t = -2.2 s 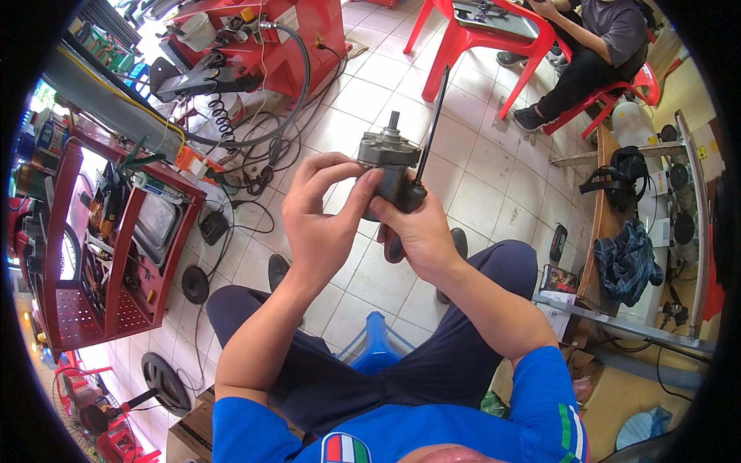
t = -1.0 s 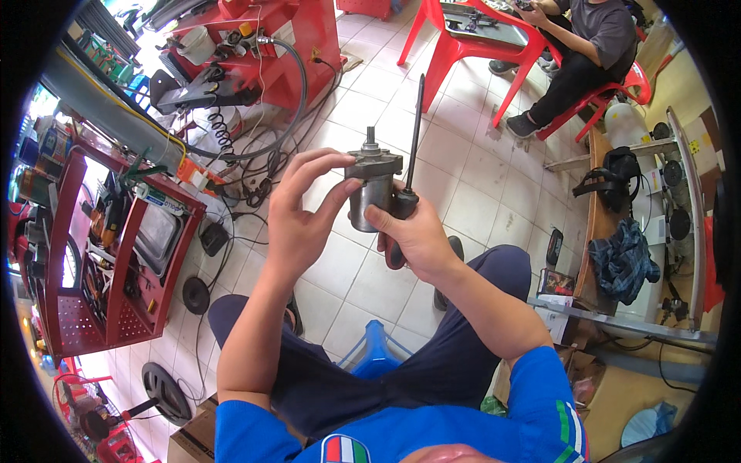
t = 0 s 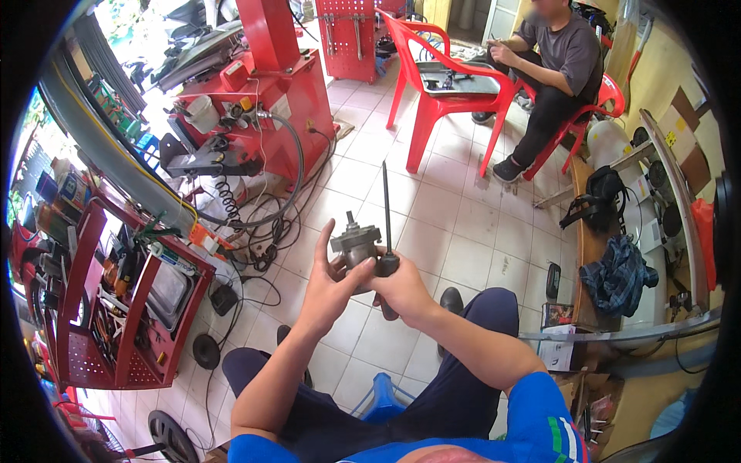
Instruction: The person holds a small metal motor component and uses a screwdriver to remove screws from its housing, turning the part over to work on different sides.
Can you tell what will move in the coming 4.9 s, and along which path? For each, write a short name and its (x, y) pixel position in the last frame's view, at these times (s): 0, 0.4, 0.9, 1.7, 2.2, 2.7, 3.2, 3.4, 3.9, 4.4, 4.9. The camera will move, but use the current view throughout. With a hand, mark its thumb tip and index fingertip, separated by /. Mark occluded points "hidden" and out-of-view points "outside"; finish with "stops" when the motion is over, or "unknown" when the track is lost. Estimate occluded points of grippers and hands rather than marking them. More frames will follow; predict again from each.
small metal starter motor: (358, 252) (344, 251) (342, 248) (351, 242) (359, 249) (352, 255) (354, 267) (356, 269) (365, 262) stops
left hand: (368, 262)/(331, 221) (355, 256)/(330, 224) (350, 253)/(321, 222) (353, 250)/(322, 215) (359, 261)/(318, 212) (341, 260)/(333, 223) (340, 262)/(353, 242) (346, 263)/(359, 245) (363, 267)/(358, 255) stops
right hand: (355, 272)/(362, 259) (356, 273)/(357, 252) (377, 234)/(358, 235) (380, 233)/(362, 228) (371, 250)/(359, 247) (361, 256)/(353, 243) (388, 235)/(347, 257) (388, 232)/(347, 261) (393, 230)/(359, 252) stops

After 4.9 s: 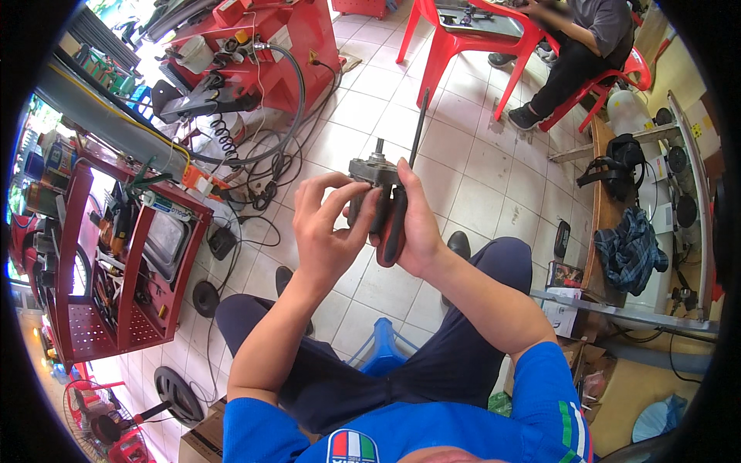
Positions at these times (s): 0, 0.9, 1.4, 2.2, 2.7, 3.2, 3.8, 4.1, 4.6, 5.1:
small metal starter motor: (373, 191) (371, 191) (371, 190) (376, 186) (409, 178) (411, 188) (399, 191) (401, 190) (391, 193) (394, 196)
long screwdriver with red and black handle: (406, 182) (406, 181) (405, 181) (412, 177) (445, 174) (451, 178) (437, 180) (439, 180) (429, 179) (433, 180)
left hand: (372, 199)/(366, 185) (370, 198)/(363, 185) (374, 200)/(364, 188) (335, 203)/(310, 190) (289, 221)/(270, 213) (356, 167)/(359, 159) (374, 191)/(373, 174) (371, 188)/(371, 172) (363, 183)/(365, 180) (364, 182)/(372, 179)
right hand: (408, 160)/(364, 184) (408, 161)/(362, 180) (407, 161)/(363, 183) (414, 154)/(368, 169) (449, 147)/(396, 156) (462, 152)/(392, 164) (444, 158)/(390, 168) (448, 157)/(392, 169) (433, 163)/(382, 179) (436, 166)/(382, 179)

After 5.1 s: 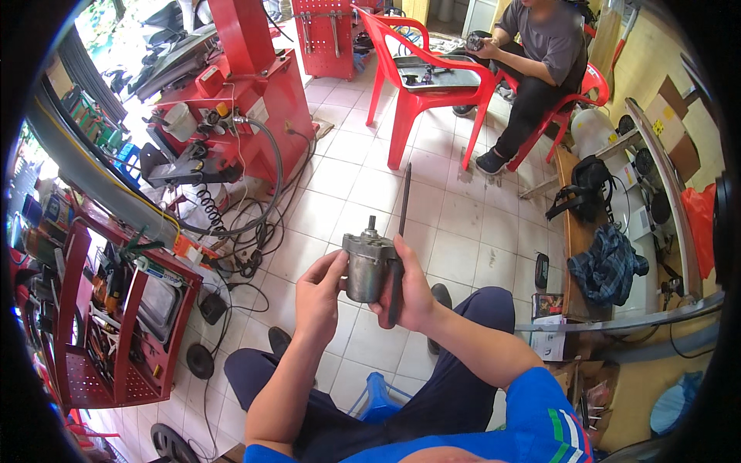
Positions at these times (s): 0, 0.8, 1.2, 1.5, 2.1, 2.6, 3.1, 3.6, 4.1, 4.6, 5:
left hand: (339, 255)/(347, 250) (337, 255)/(347, 250) (336, 254)/(345, 249) (337, 254)/(342, 246) (342, 255)/(346, 251) (340, 254)/(343, 249) (338, 252)/(343, 249) (340, 253)/(343, 250) (339, 253)/(342, 250) (372, 281)/(365, 269) (366, 271)/(363, 261)

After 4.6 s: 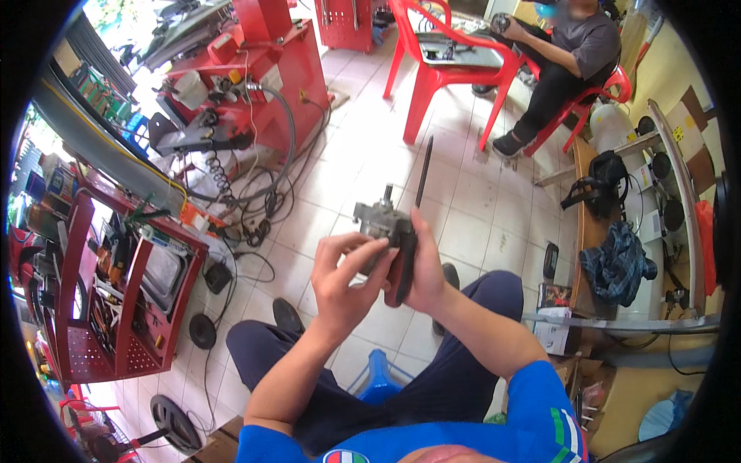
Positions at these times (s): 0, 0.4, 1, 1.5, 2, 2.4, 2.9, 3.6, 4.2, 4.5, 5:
small metal starter motor: (380, 234) (375, 232) (375, 233) (369, 240) (353, 246) (318, 232) (313, 232) (318, 232) (311, 232) stops
long screwdriver with red and black handle: (413, 225) (407, 223) (409, 224) (397, 227) (388, 224) (396, 244) (383, 273) (381, 272) (375, 271) (378, 272) (365, 274)
left hand: (386, 255)/(380, 241) (379, 244)/(377, 233) (386, 242)/(368, 226) (381, 243)/(343, 202) (333, 213)/(346, 220) (284, 204)/(319, 207) (279, 206)/(312, 203) (283, 208)/(313, 203) (276, 210)/(309, 202) (278, 209)/(304, 201) (285, 208)/(295, 200)
right hand: (421, 206)/(373, 228) (414, 206)/(368, 230) (416, 205)/(367, 223) (403, 207)/(363, 225) (381, 226)/(368, 224) (382, 266)/(386, 267) (376, 297)/(385, 297) (372, 294)/(380, 297) (369, 295)/(379, 300) (372, 299)/(376, 299) (364, 323)/(360, 315)

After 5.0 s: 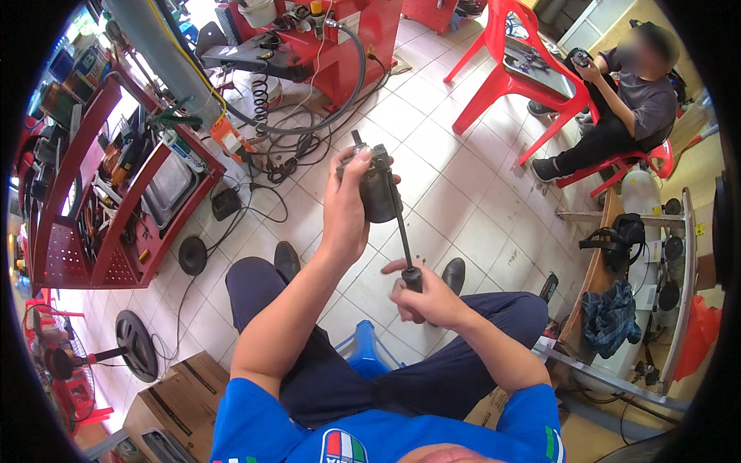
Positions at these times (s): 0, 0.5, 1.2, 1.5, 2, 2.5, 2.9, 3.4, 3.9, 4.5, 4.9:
small metal starter motor: (375, 184) (354, 184) (342, 181) (341, 178) (335, 172) (333, 172) (326, 171) (324, 169) (325, 173) stops
long screwdriver with red and black handle: (405, 247) (392, 245) (383, 241) (386, 238) (382, 232) (380, 235) (392, 240) (404, 238) stops
left hand: (360, 153)/(364, 149) (335, 150)/(351, 149) (320, 150)/(346, 148) (317, 148)/(346, 147) (310, 142)/(339, 138) (291, 136)/(334, 140) (269, 140)/(335, 138) (267, 141)/(337, 127) (270, 141)/(336, 124) (255, 146)/(333, 129) (290, 145)/(336, 134)
right hand: (390, 296)/(386, 286) (391, 301)/(385, 280) (389, 307)/(389, 281) (393, 309)/(395, 283) (385, 299)/(390, 276) (389, 300)/(394, 271) (404, 299)/(407, 273) (409, 294)/(413, 267) (410, 292)/(413, 267) (411, 289)/(414, 265) (406, 284)/(408, 256)

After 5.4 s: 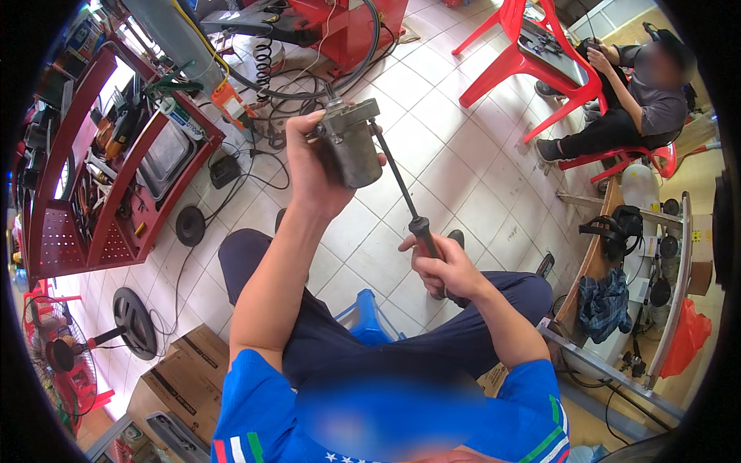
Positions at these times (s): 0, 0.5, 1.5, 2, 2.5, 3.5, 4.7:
right hand: (416, 263)/(408, 244) (412, 260)/(413, 236) (415, 256)/(412, 231) (420, 253)/(418, 224) (422, 246)/(417, 238) (419, 256)/(414, 250) (403, 261)/(401, 245)

